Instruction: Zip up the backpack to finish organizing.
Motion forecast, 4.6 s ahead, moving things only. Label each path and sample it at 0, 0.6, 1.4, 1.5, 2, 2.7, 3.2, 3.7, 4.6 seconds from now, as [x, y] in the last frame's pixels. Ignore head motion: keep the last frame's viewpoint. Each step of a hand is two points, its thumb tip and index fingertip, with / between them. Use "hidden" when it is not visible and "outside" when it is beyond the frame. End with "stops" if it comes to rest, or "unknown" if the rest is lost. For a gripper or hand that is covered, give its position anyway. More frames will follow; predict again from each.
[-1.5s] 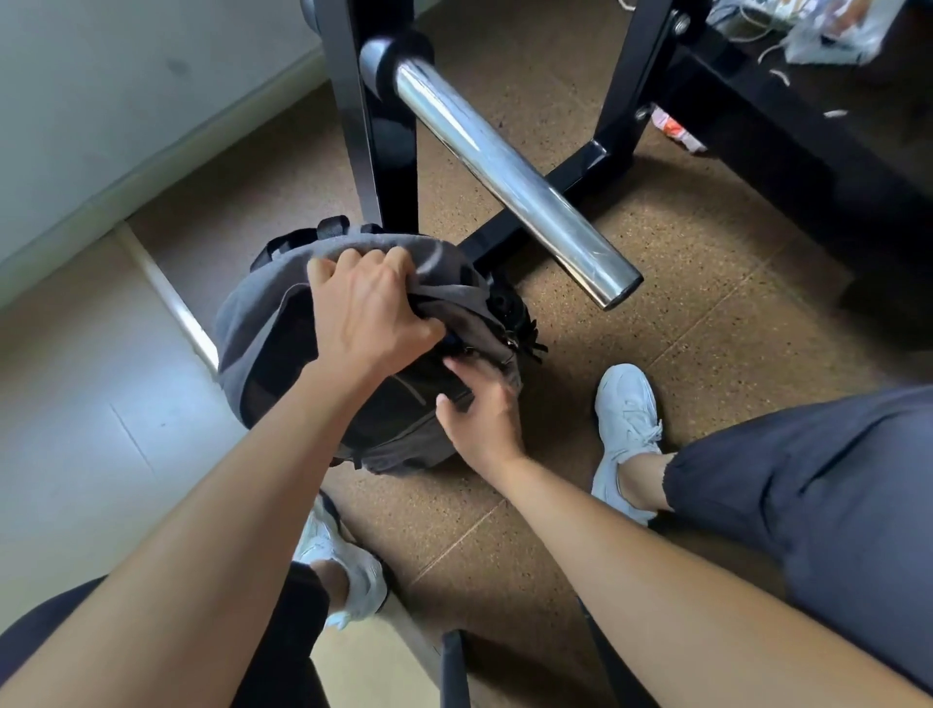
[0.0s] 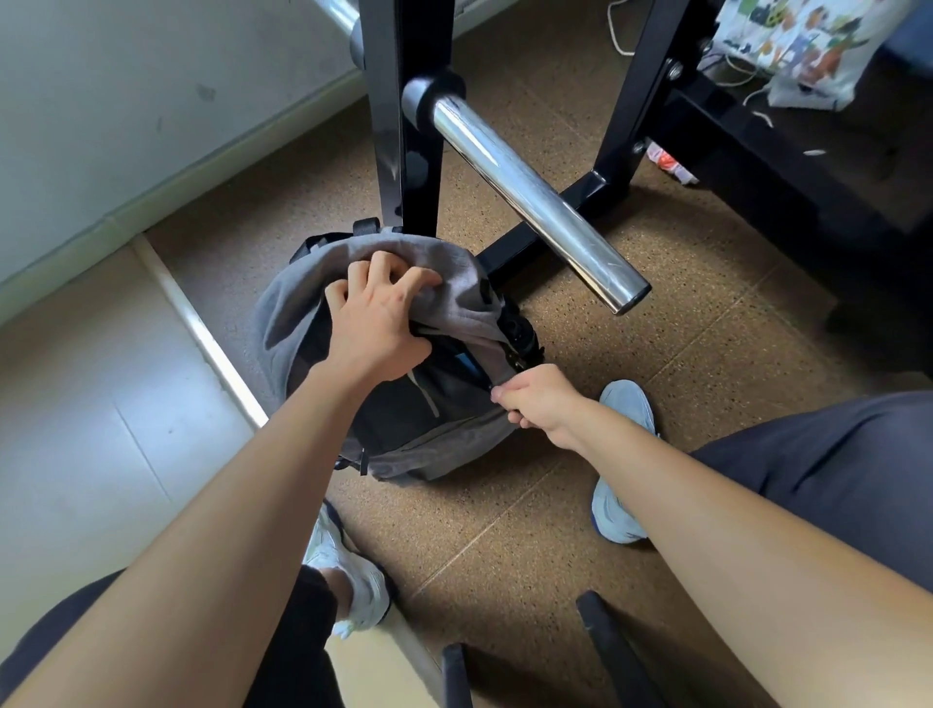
gray and black backpack: [394, 361] [384, 362] [393, 377] [395, 375] [408, 361] [393, 374] [380, 380] [388, 366] [389, 376]
left hand: [420, 339]/[435, 279] [424, 282]/[429, 269] [309, 403]/[289, 441] [324, 451]/[330, 464] [372, 441]/[377, 440] [369, 419]/[369, 443] [320, 372]/[330, 407] [308, 313]/[327, 349] [280, 318]/[301, 325]
right hand: [496, 395]/[497, 396] [484, 305]/[466, 305] [351, 391]/[324, 361] [338, 404]/[300, 391] [416, 376]/[419, 381] [427, 387]/[403, 394] [399, 350]/[372, 314] [448, 301]/[431, 276] [445, 325]/[424, 272]

